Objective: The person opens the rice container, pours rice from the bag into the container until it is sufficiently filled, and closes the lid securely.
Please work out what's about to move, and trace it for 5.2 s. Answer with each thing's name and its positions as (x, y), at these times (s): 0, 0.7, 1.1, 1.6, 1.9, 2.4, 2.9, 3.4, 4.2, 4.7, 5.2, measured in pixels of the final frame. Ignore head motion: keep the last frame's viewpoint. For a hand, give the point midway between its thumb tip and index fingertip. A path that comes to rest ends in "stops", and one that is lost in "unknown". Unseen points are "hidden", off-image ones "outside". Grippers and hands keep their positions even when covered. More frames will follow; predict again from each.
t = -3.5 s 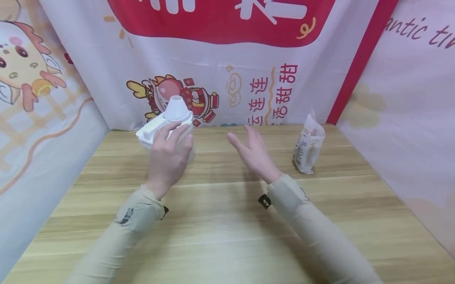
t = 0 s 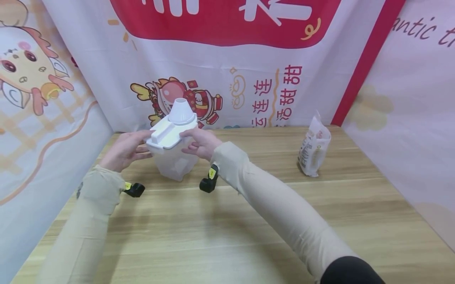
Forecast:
translucent rice container with white lid: (174, 146) (179, 145) (184, 146) (190, 146) (194, 146) (199, 147) (204, 147) (208, 147) (217, 148) (223, 153) (227, 158)
left hand: (151, 132) (157, 134) (164, 134) (171, 134) (174, 133) (181, 134) (186, 135) (190, 136) (199, 138) (205, 143) (208, 149)
right hand: (187, 134) (192, 135) (199, 134) (205, 135) (209, 134) (214, 135) (217, 135) (220, 135) (230, 136) (236, 141) (240, 147)

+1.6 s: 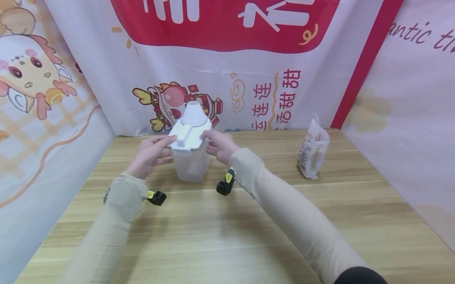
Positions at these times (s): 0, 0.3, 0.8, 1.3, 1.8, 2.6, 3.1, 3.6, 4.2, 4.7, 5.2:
translucent rice container with white lid: (191, 148) (194, 148) (199, 149) (204, 150) (209, 150) (217, 151) (223, 155) (227, 161) (232, 166) (237, 169) (237, 169)
left hand: (172, 137) (175, 136) (182, 137) (186, 138) (190, 139) (200, 141) (205, 145) (209, 152) (214, 157) (218, 160) (218, 160)
right hand: (206, 137) (209, 137) (214, 138) (217, 138) (220, 138) (230, 139) (236, 144) (240, 149) (245, 153) (250, 156) (250, 157)

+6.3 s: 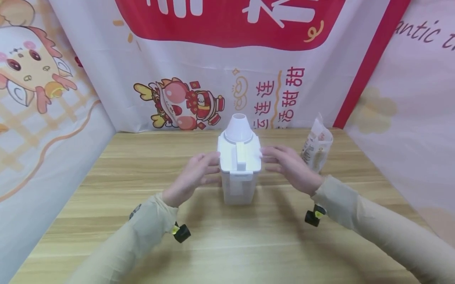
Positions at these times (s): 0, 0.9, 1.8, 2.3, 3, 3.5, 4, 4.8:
right hand: (259, 147) (252, 149) (245, 159) stops

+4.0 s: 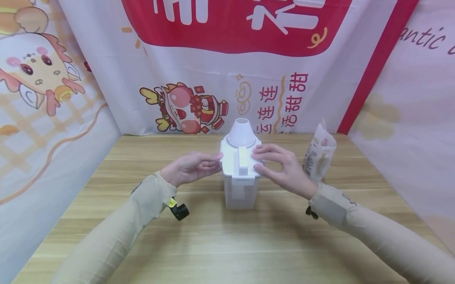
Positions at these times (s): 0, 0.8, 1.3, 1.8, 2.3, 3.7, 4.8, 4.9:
left hand: (219, 156) (218, 155) (218, 155) (218, 155) (218, 155) (219, 155) (214, 146) (215, 144)

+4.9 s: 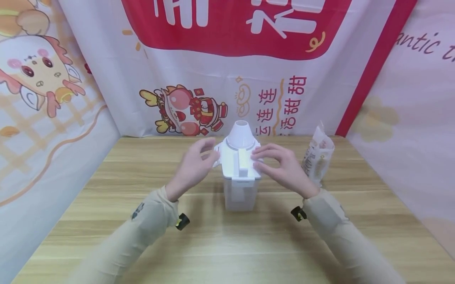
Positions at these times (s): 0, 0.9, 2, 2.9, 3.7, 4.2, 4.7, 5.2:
left hand: (215, 146) (233, 172) unknown
right hand: (250, 161) (268, 158) (262, 157) (258, 158) stops

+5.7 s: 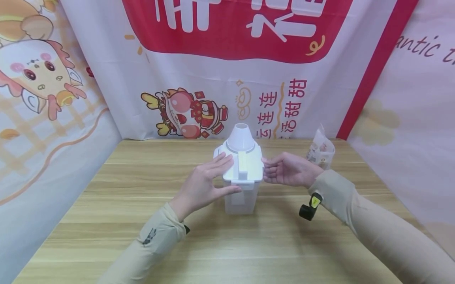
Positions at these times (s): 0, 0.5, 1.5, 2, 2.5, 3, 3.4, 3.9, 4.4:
right hand: (258, 161) (258, 162) (259, 161) (259, 160) (260, 159) (260, 162) (266, 139) (254, 128) (251, 128)

